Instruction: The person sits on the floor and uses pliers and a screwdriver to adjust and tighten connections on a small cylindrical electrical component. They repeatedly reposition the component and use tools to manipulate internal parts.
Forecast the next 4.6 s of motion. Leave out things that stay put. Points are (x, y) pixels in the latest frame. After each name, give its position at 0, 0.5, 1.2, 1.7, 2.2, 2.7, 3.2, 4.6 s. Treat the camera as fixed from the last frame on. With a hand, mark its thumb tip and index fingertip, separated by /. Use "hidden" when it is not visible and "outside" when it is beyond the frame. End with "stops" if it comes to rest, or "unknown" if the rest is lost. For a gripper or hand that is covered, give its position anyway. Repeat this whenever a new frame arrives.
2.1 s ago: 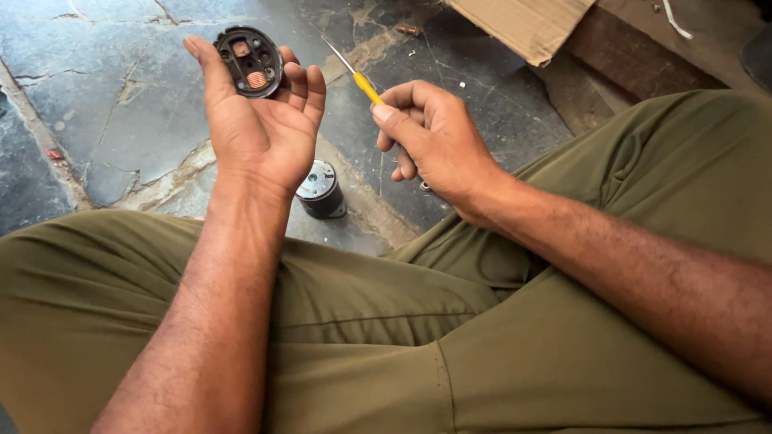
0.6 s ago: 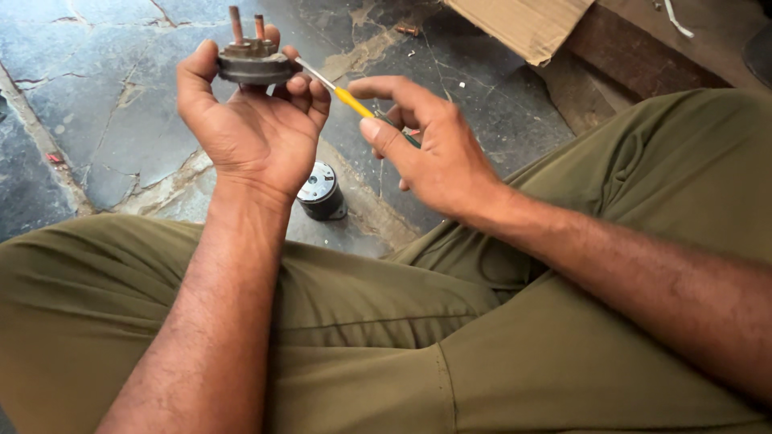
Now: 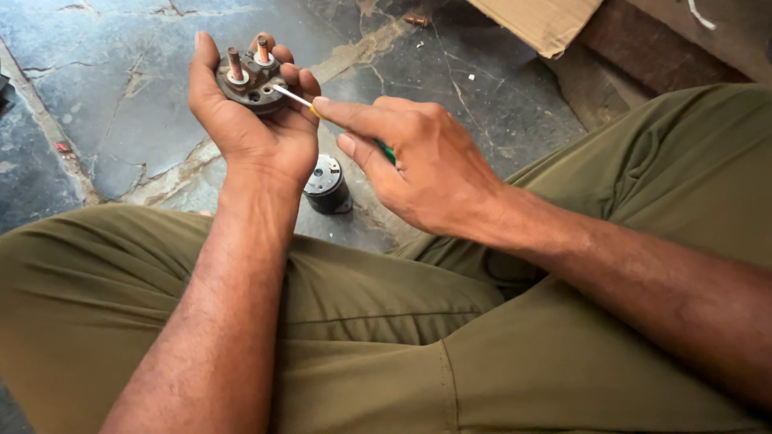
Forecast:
round black solenoid cap with two copper terminals: (252, 80) (246, 100) (270, 113) (339, 201) (351, 193) (362, 193) (367, 202) (370, 198)
screwdriver with yellow sleeve and green handle: (317, 110) (300, 132) (317, 146) (390, 223) (402, 208) (404, 209) (410, 200) (420, 194)
left hand: (194, 41)/(258, 44) (199, 70)/(242, 71) (204, 71)/(270, 89) (309, 176)/(338, 174) (321, 171)/(350, 167) (332, 164)/(365, 158) (340, 178)/(370, 172) (341, 173)/(369, 170)
right hand: (347, 144)/(322, 106) (326, 157)/(296, 131) (342, 158)/(316, 135) (413, 240)/(384, 212) (427, 233)/(410, 202) (424, 220)/(411, 197) (425, 197)/(398, 193) (440, 190)/(413, 191)

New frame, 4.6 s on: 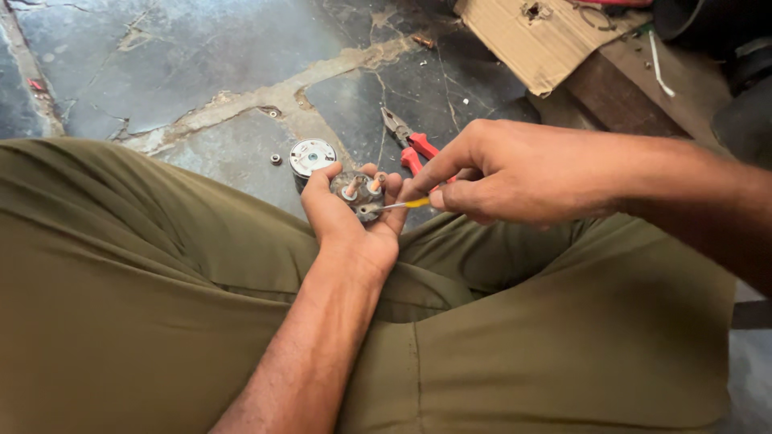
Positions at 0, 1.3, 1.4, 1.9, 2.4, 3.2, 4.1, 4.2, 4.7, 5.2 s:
round black solenoid cap with two copper terminals: (358, 195) (355, 196) (351, 197) (352, 193) (354, 189) (346, 186) (385, 204) (382, 201) (341, 175) (338, 176)
screwdriver with yellow sleeve and green handle: (419, 203) (400, 209) (401, 205) (407, 200) (405, 195) (431, 45) (438, 28) (443, 28) (415, 96) (404, 199)
left hand: (335, 165)/(363, 169) (333, 172)/(360, 170) (329, 172)/(355, 167) (327, 166)/(356, 166) (328, 163)/(357, 166) (313, 164)/(347, 164) (381, 169)/(379, 175) (377, 167)/(378, 171) (302, 143)/(346, 149) (307, 147)/(343, 140)
right hand: (441, 202)/(410, 198) (448, 231)/(402, 212) (444, 226)/(401, 206) (427, 208)/(394, 193) (429, 203)/(391, 190) (439, 85)/(435, 53) (433, 60)/(431, 33) (442, 61)/(436, 41) (428, 131)/(414, 106) (434, 225)/(407, 193)

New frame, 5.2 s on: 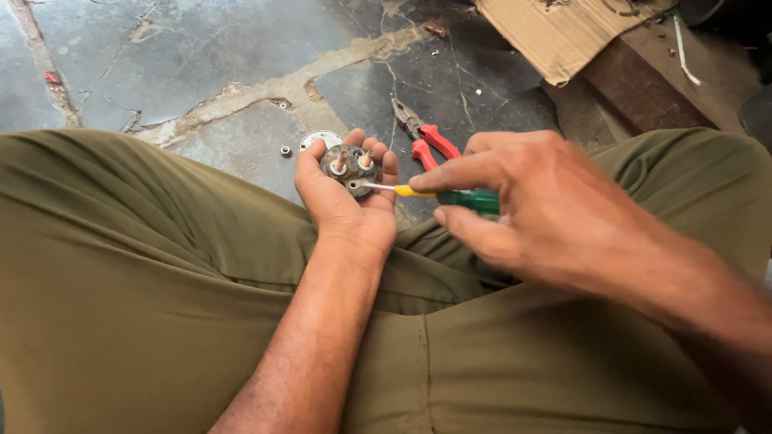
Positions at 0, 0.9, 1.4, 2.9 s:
round black solenoid cap with two copper terminals: (350, 170) (351, 179) (343, 178) (333, 171)
screwdriver with yellow sleeve and green handle: (417, 192) (399, 197) (396, 201) (412, 163)
left hand: (318, 141)/(354, 134) (318, 155)/(348, 153) (309, 156)/(339, 153) (288, 154)/(328, 134)
right hand: (448, 217)/(420, 185) (420, 208)/(392, 187) (417, 210)/(394, 189) (418, 188)/(400, 144)

